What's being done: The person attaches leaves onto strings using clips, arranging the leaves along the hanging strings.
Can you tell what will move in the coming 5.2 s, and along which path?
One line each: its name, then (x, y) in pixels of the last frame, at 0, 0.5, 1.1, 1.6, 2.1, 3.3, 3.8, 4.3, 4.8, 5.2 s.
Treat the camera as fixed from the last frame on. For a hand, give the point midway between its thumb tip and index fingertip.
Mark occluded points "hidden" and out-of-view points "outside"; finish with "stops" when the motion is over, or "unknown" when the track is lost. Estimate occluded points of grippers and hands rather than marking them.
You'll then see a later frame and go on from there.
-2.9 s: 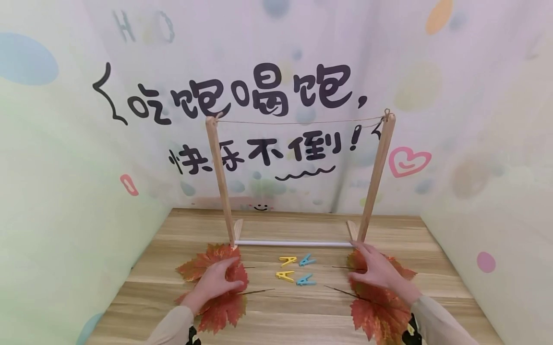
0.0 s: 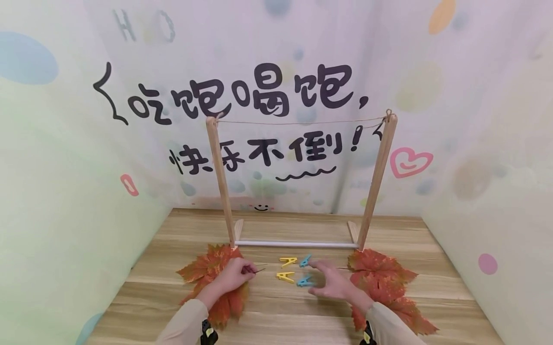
red-orange maple leaf: (222, 300) (230, 287) (233, 272) (239, 263) (243, 249) (244, 208) (247, 196) (244, 188) (244, 182) (245, 181)
blue clothespin: (305, 282) (305, 282) (305, 281) (304, 282) (308, 278) (308, 248) (310, 233) (308, 224) (302, 215) (293, 199)
left hand: (255, 273) (253, 255) (250, 241) (249, 234) (248, 220) (243, 178) (245, 164) (242, 152) (240, 143) (242, 143)
right hand: (307, 276) (308, 279) (310, 280) (309, 282) (313, 277) (314, 247) (314, 232) (310, 222) (306, 213) (297, 197)

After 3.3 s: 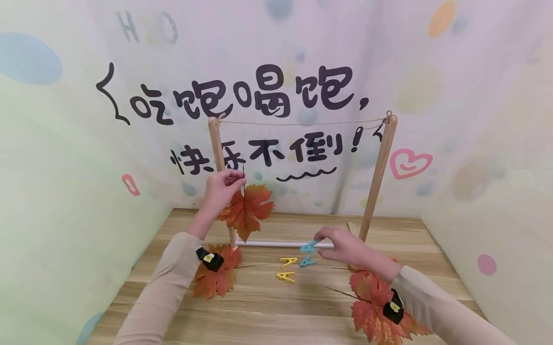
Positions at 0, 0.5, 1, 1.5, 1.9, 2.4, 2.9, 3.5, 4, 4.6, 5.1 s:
red-orange maple leaf: (246, 208) (247, 196) (244, 187) (245, 181) (245, 181) stops
blue clothespin: (308, 247) (310, 233) (309, 224) (303, 215) (294, 199) (282, 169) (274, 143) (263, 125) (254, 116) (250, 117) (249, 120)
left hand: (245, 178) (247, 164) (243, 152) (241, 144) stops
right hand: (315, 247) (315, 232) (311, 222) (307, 213) (298, 197) (285, 166) (277, 141) (267, 124) (259, 114) (254, 113) (253, 116)

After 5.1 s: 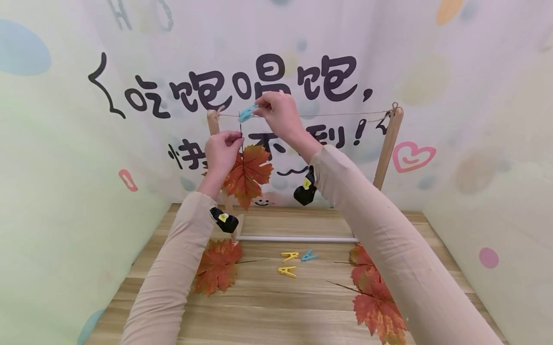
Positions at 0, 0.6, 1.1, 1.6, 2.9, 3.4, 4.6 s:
left hand: (242, 136) (242, 136) (241, 138) (240, 137) (243, 183) (234, 207) (244, 254)
right hand: (253, 109) (253, 108) (261, 112) (278, 121) (313, 192) (322, 221) (308, 257)

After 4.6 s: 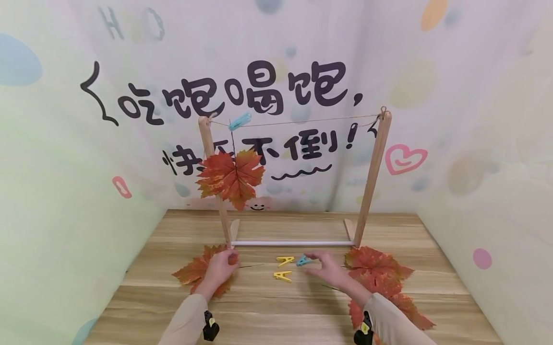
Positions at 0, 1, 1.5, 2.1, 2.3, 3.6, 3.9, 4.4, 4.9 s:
red-orange maple leaf: (205, 269) (205, 270) (207, 277) (216, 288) (216, 289) (224, 290) (227, 286) (236, 271) (249, 247)
yellow clothespin: (282, 276) (282, 276) (282, 276) (282, 276) (282, 276) (290, 280) (296, 275) (301, 263) (301, 243)
left hand: (238, 259) (245, 267) (245, 264) (241, 258) (241, 257) (244, 254) (244, 247) (249, 235) (258, 217)
right hand: (302, 261) (300, 274) (299, 270) (291, 272) (290, 276) (296, 280) (301, 274) (307, 261) (305, 243)

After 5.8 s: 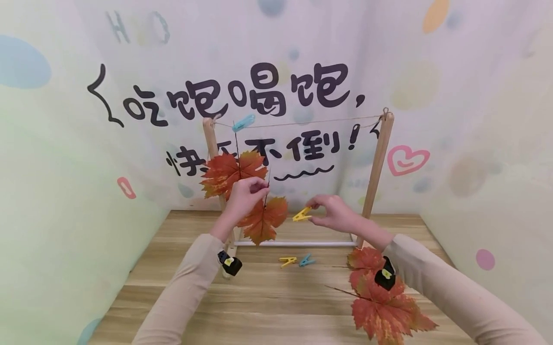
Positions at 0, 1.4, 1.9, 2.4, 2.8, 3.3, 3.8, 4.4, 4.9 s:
red-orange maple leaf: (263, 217) (273, 183) stops
yellow clothespin: (302, 215) (299, 199) (297, 170) (293, 136) (285, 117) (280, 113) (275, 119) stops
left hand: (269, 188) (269, 143) stops
right hand: (307, 213) (302, 196) (300, 166) (295, 134) (291, 114) (285, 110) (281, 114) stops

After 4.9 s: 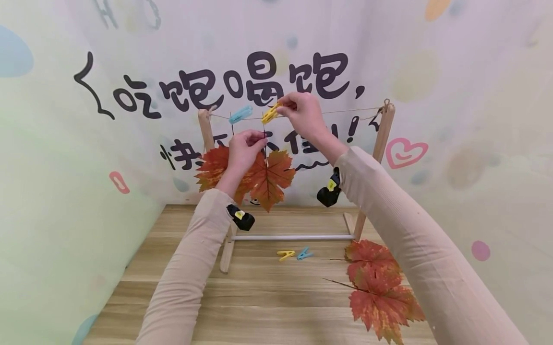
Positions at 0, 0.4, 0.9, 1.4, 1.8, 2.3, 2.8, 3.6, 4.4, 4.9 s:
left hand: (266, 137) (267, 137) (266, 137) (262, 139) (259, 146) (259, 165) (259, 193) (266, 220) (271, 235) (269, 242)
right hand: (276, 107) (276, 106) (278, 106) (289, 108) (304, 133) (318, 168) (321, 206) (333, 254) (333, 280) (335, 284)

